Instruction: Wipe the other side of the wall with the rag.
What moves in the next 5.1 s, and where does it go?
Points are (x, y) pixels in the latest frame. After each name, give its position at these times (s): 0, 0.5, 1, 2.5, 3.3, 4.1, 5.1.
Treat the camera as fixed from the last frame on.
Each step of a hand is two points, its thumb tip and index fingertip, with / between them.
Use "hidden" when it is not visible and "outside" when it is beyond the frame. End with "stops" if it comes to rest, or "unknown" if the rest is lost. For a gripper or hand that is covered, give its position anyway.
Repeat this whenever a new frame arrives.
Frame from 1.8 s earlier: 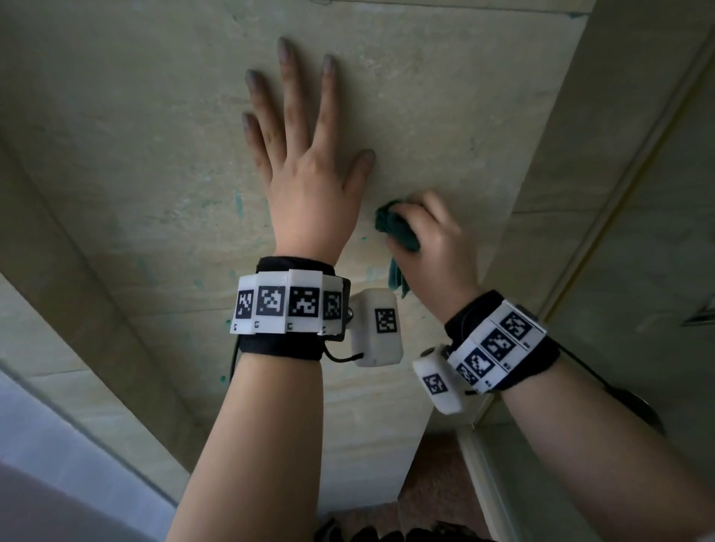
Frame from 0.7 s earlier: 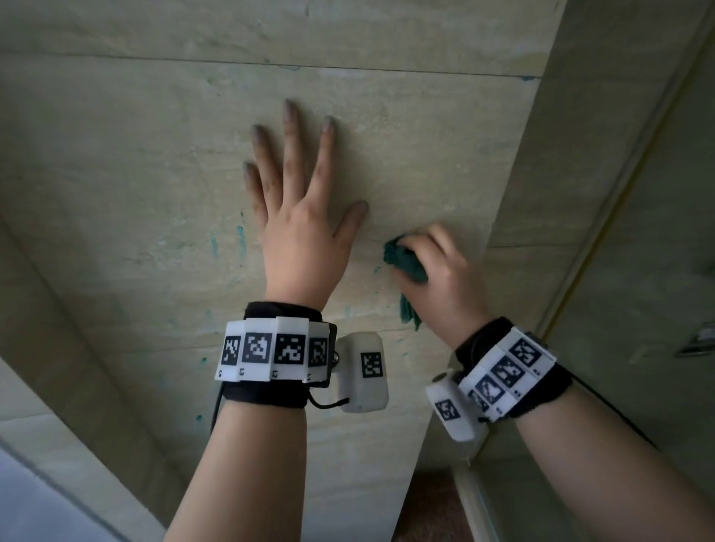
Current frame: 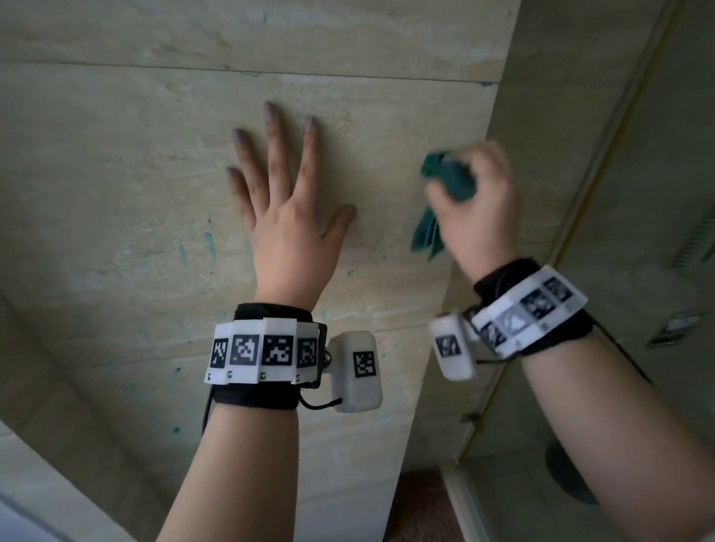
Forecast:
teal rag: (442, 188) (425, 238) (441, 269) (246, 167) (132, 167) (356, 160) (293, 41)
left hand: (349, 206)/(302, 125) (362, 201)/(307, 120) (366, 208)/(322, 127) (255, 161)/(247, 148) (139, 167)/(98, 138) (346, 182)/(361, 144) (278, 96)/(289, 17)
right hand: (433, 180)/(445, 177) (409, 235)/(418, 226) (429, 265)/(439, 268) (260, 211)/(267, 176) (378, 179)/(393, 134) (394, 189)/(409, 133) (391, 191)/(405, 135)

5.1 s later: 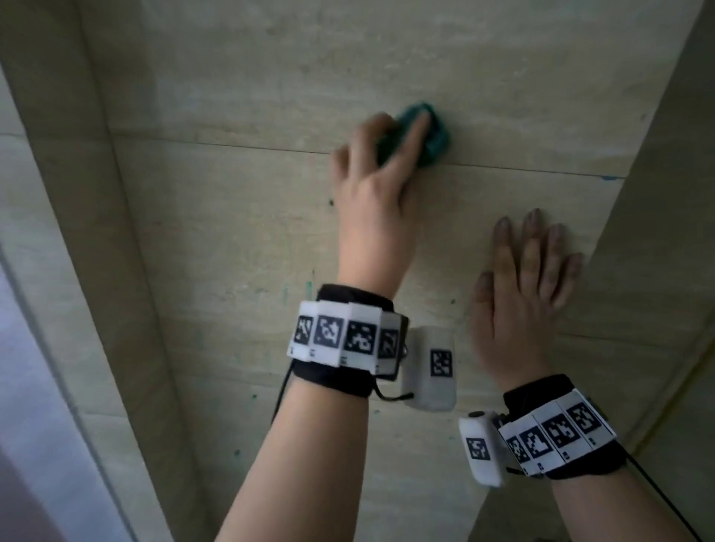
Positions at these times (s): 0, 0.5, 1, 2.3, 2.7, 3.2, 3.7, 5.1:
teal rag: (416, 136) (274, 190) (444, 334) (320, 219) (367, 345) (255, 263) (235, 276) (355, 333)
left hand: (393, 178)/(416, 119) (283, 216)/(264, 172) (430, 353)/(459, 327) (299, 249)/(322, 208) (355, 357)/(387, 337) (250, 296)/(253, 255) (233, 312)/(233, 270) (350, 348)/(367, 332)
right hand: (486, 271)/(509, 219) (487, 273)/(510, 222) (503, 282)/(514, 233) (421, 262)/(426, 212) (407, 259)/(415, 213) (403, 264)/(413, 219) (402, 268)/(412, 222) (400, 275)/(409, 231)

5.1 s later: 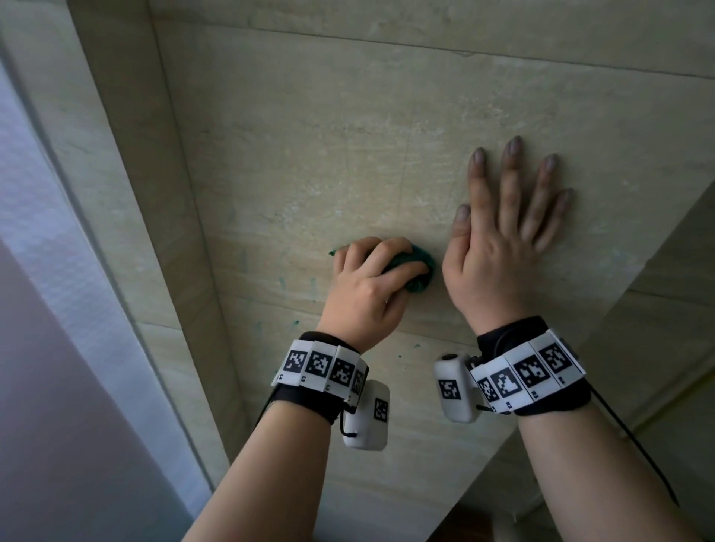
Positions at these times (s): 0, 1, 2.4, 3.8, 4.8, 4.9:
teal rag: (407, 266) (207, 120) (210, 220) (219, 257) (218, 247) (218, 247)
left hand: (401, 281)/(419, 266) (199, 166)/(201, 106) (221, 263)/(203, 223) (230, 277)/(215, 252) (222, 271)/(205, 239) (223, 272)/(208, 243)
right hand: (467, 205)/(484, 153) (360, 188)/(365, 126) (357, 200)/(362, 143) (372, 218)/(366, 163) (378, 225)/(368, 174) (381, 229)/(371, 178)

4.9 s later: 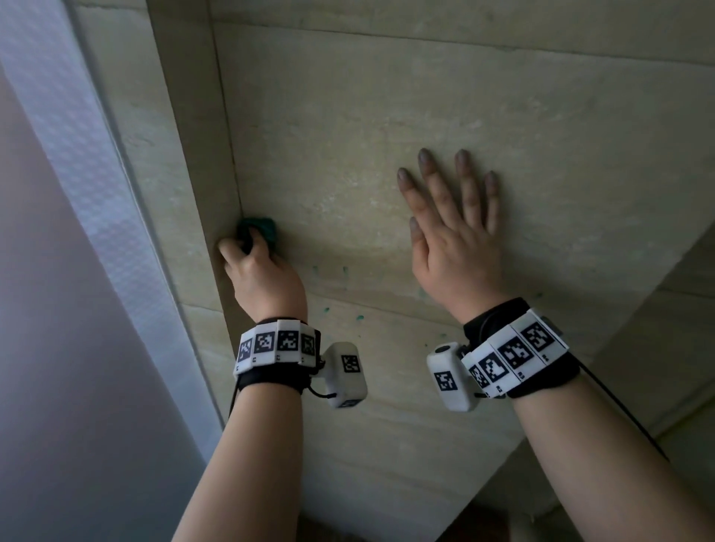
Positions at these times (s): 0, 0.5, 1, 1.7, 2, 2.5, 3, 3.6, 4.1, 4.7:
teal rag: (258, 234) (355, 232) (426, 225) (463, 228) (495, 221) (462, 240) (526, 250) (486, 268) (484, 162) (401, 294)
left hand: (262, 257)/(248, 230) (353, 237)/(344, 210) (418, 235)/(422, 217) (331, 183)/(348, 180) (337, 209)/(285, 169) (367, 217)/(294, 174) (403, 222)/(349, 169) (419, 232)/(345, 184) (380, 214)/(305, 169) (377, 214)/(328, 168)
right hand: (415, 218)/(408, 168) (423, 234)/(406, 204) (421, 244)/(436, 193) (470, 242)/(468, 199) (500, 234)/(512, 202) (467, 280)/(452, 236) (540, 294)/(520, 247) (505, 300)/(485, 264) (516, 199)/(484, 150) (412, 303)/(392, 292)

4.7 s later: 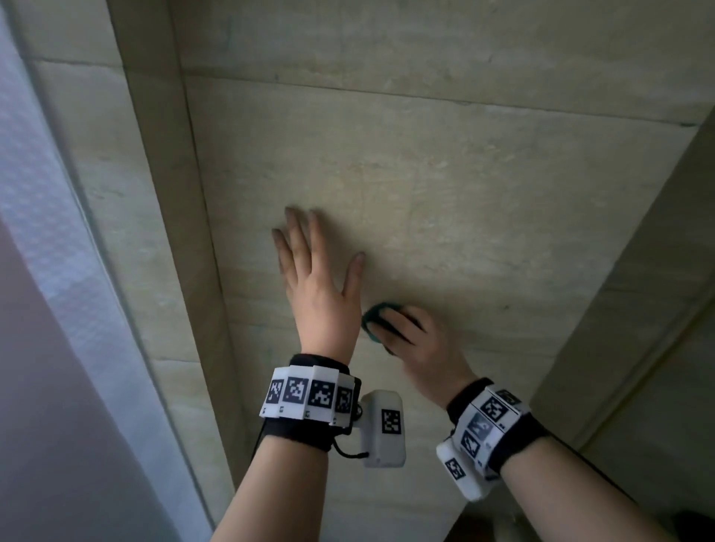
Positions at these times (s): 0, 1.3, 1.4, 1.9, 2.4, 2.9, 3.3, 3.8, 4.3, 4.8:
teal rag: (384, 322) (580, 258) (559, 279) (541, 268) (468, 339) (493, 295) (563, 274) (544, 345) (568, 308) (512, 342)
left hand: (358, 250)/(307, 209) (454, 278)/(409, 229) (449, 279)/(409, 230) (449, 277)/(410, 231) (449, 278)/(410, 232) (449, 278)/(413, 233) (479, 271)/(442, 223) (483, 270)/(442, 225) (484, 273)/(443, 226) (442, 278)/(425, 240)
right hand: (396, 330)/(375, 321) (590, 294)/(580, 249) (561, 313)/(554, 274) (552, 297)/(538, 262) (482, 354)/(455, 343) (503, 320)/(485, 297) (580, 303)/(555, 277) (555, 361)/(538, 343) (578, 335)/(569, 304) (524, 356)/(508, 335)

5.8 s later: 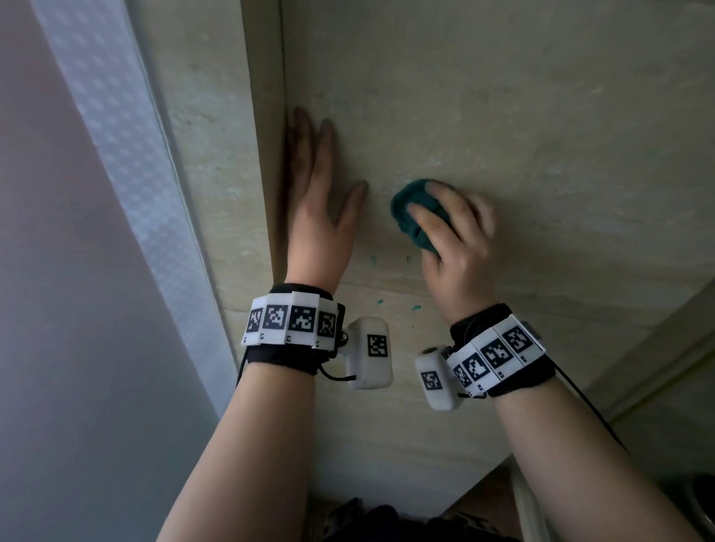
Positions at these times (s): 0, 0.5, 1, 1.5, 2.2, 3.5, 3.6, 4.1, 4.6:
teal rag: (420, 210) (419, 225) (398, 254) (372, 275) (428, 251) (448, 306) (483, 289) (514, 289) (559, 269)
left hand: (359, 181)/(320, 125) (355, 186)/(323, 135) (355, 187)/(324, 135) (354, 188)/(324, 133) (370, 192)/(324, 133) (452, 218)/(389, 165) (460, 222)/(399, 166) (484, 227)/(426, 169) (501, 226)/(439, 169)
right hand: (438, 233)/(414, 203) (408, 232)/(407, 225) (390, 264)/(389, 249) (369, 279)/(368, 268) (422, 253)/(423, 246) (439, 306)/(441, 305) (475, 292)/(477, 292) (504, 291)/(507, 294) (551, 270)/(556, 273)

